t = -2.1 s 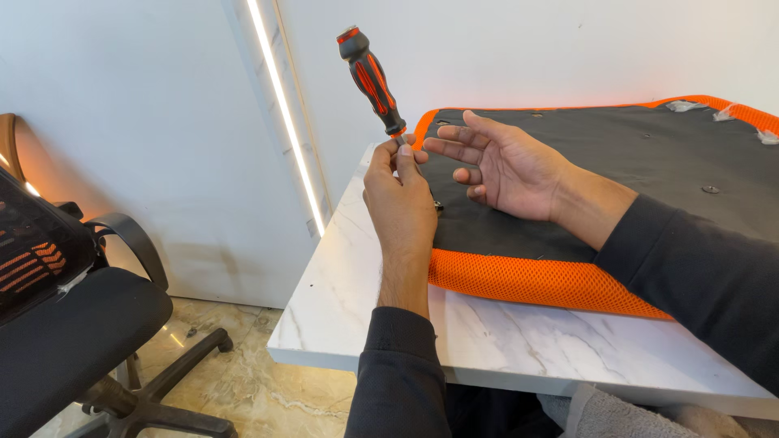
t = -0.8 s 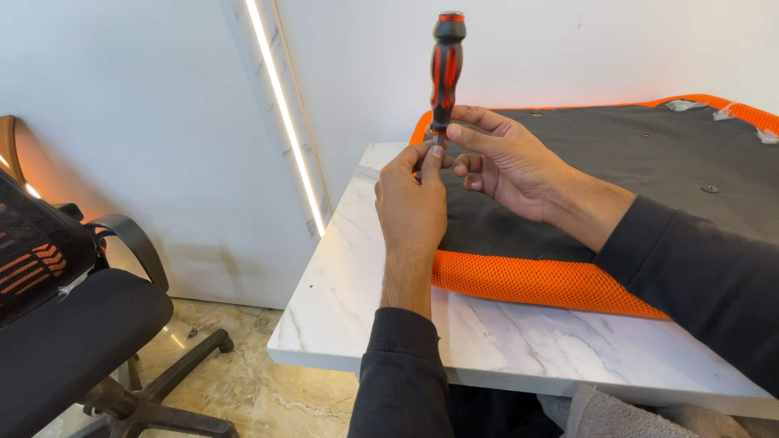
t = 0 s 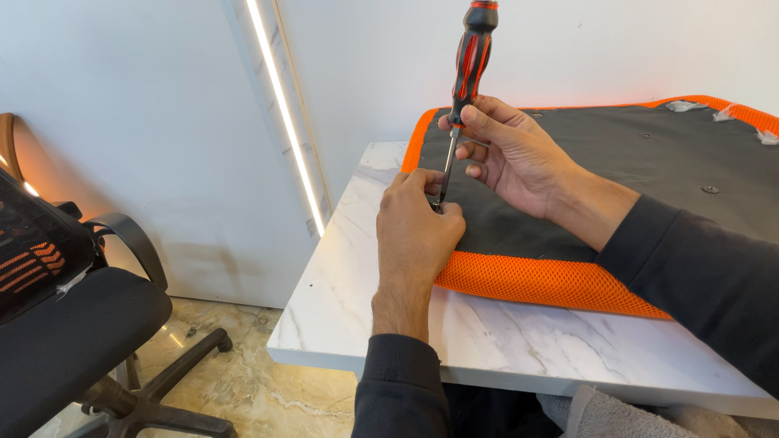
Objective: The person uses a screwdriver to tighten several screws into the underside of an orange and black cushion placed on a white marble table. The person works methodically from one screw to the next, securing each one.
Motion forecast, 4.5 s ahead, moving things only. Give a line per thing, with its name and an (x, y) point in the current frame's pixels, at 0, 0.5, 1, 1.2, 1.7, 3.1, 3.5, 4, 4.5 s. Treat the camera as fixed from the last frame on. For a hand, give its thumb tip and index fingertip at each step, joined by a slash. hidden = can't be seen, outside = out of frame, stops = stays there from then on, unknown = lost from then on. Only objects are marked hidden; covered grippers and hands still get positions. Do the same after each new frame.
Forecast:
red and black screwdriver: (464, 94) (468, 93) (463, 94) (460, 95) (461, 94) (454, 95) (453, 94) (444, 94) (452, 92)
right hand: (469, 110)/(460, 112) (472, 107)/(466, 106) (468, 110)/(460, 109) (466, 111)/(458, 112) (461, 114)/(451, 111) (444, 146)/(450, 136) (446, 147)/(448, 136) (443, 152)/(442, 139) (448, 151)/(449, 139)

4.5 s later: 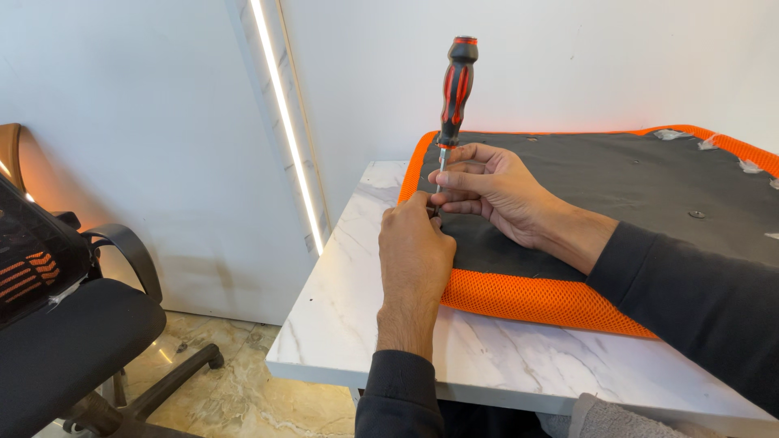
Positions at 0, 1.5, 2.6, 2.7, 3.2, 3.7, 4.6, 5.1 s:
red and black screwdriver: (452, 120) (462, 114) (454, 125) (452, 132) (459, 121) (457, 122) (433, 122) (446, 122)
right hand: (447, 175)/(448, 164) (451, 169)/(460, 162) (443, 177)/(439, 171) (438, 184)/(435, 180) (445, 173)/(442, 169) (445, 174)/(441, 169) (437, 184)/(433, 176) (442, 177)/(439, 171)

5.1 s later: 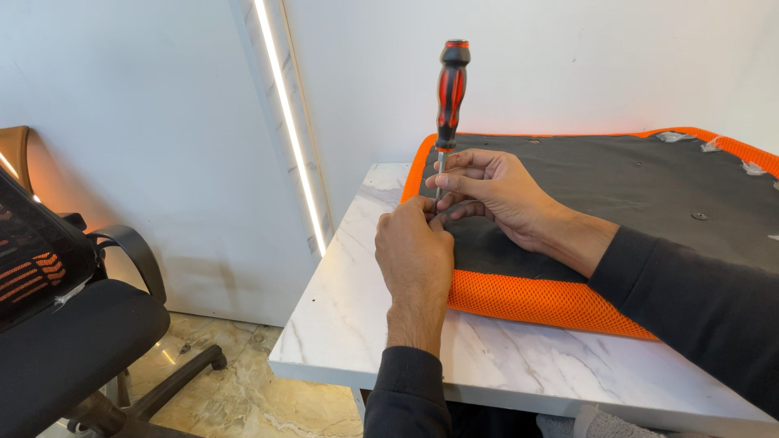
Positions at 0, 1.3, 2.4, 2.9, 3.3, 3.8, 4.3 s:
red and black screwdriver: (448, 123) (452, 125) (468, 125) (483, 119) (469, 126) stops
left hand: (436, 219)/(437, 215) (441, 226)/(435, 215) (444, 229)/(428, 209) (443, 234)/(431, 213) (448, 239)/(433, 215) (448, 237)/(439, 216) (446, 238)/(428, 196)
right hand: (444, 178)/(440, 171) (460, 144)/(446, 147) (460, 146)/(464, 150) (477, 132)/(478, 138) (464, 144)/(465, 149) (474, 133)/(473, 141) (469, 138)/(466, 143)

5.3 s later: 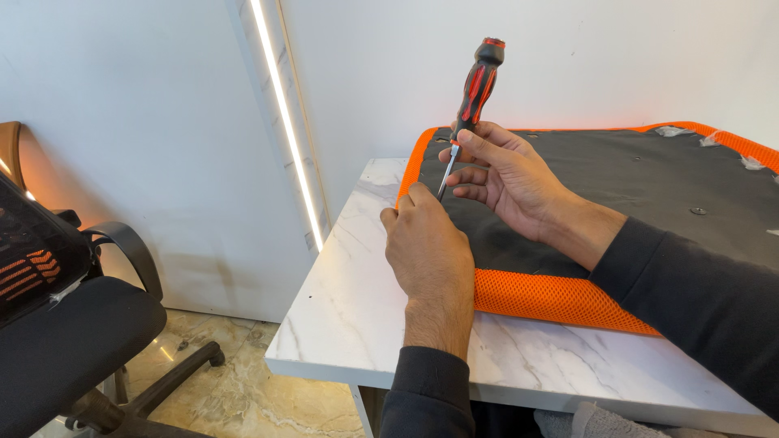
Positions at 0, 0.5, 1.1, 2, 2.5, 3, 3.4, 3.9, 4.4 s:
red and black screwdriver: (467, 117) (467, 114) (459, 115) (443, 117) (443, 118) (445, 120) (456, 118) (433, 116) (450, 115)
left hand: (448, 233)/(429, 211) (442, 228)/(428, 206) (443, 231)/(428, 202) (440, 223)/(437, 211) (436, 219)/(430, 214) (437, 222)/(430, 211) (442, 226)/(434, 205) stops
right hand: (466, 131)/(456, 140) (465, 129)/(454, 136) (459, 137)/(450, 135) (446, 162)/(439, 142) (440, 167)/(439, 154) (434, 172)/(432, 168) (434, 179)/(430, 175) (434, 178)/(428, 173) (437, 173)/(435, 166)

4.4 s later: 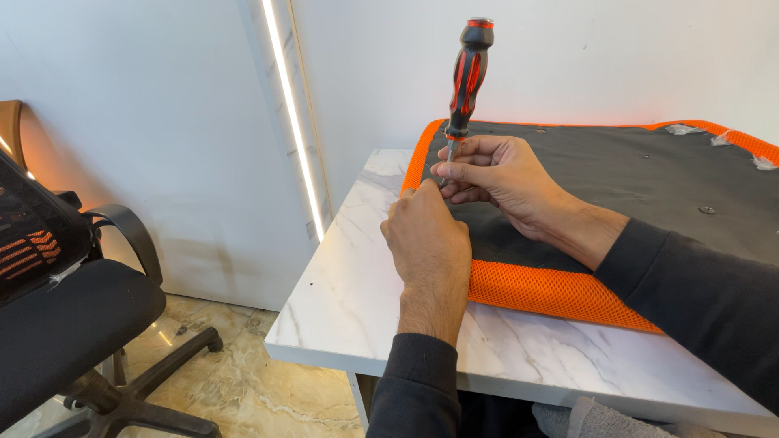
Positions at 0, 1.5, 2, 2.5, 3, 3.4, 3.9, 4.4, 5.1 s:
left hand: (449, 222)/(441, 208) (447, 219)/(439, 204) (448, 222)/(439, 200) (449, 222)/(438, 197) (446, 221)/(434, 197) (450, 209)/(424, 179) (447, 224)/(430, 192) (452, 220)/(435, 187) (449, 220)/(438, 198)
right hand: (446, 167)/(444, 160) (445, 167)/(442, 162) (446, 166)/(449, 159) (451, 161)/(444, 152) (455, 160)/(450, 155) (448, 166)/(453, 161) (450, 159)/(449, 153) (449, 162)/(445, 144) (449, 163)/(494, 88)

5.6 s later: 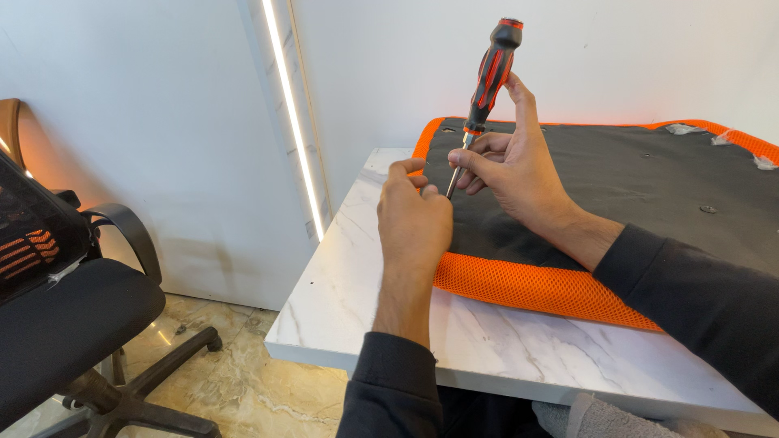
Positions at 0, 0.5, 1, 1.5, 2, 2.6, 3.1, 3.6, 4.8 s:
red and black screwdriver: (481, 105) (481, 107) (470, 107) (452, 107) (442, 105) (436, 106) (428, 106) (439, 107) (435, 107)
left hand: (431, 190)/(417, 163) (407, 143)/(424, 143) (465, 126)/(440, 116) (459, 130)/(451, 127) (442, 126)/(441, 127) (431, 121)/(444, 129) (426, 120)/(447, 129) (434, 116)/(442, 125) (438, 121)/(440, 124)
right hand: (455, 155)/(506, 75) (457, 155)/(505, 76) (452, 164)/(483, 90) (447, 185)/(454, 121) (443, 196)/(438, 164) (441, 196)/(438, 156) (437, 200)/(429, 171) (440, 207)/(428, 175) (435, 204)/(423, 169)

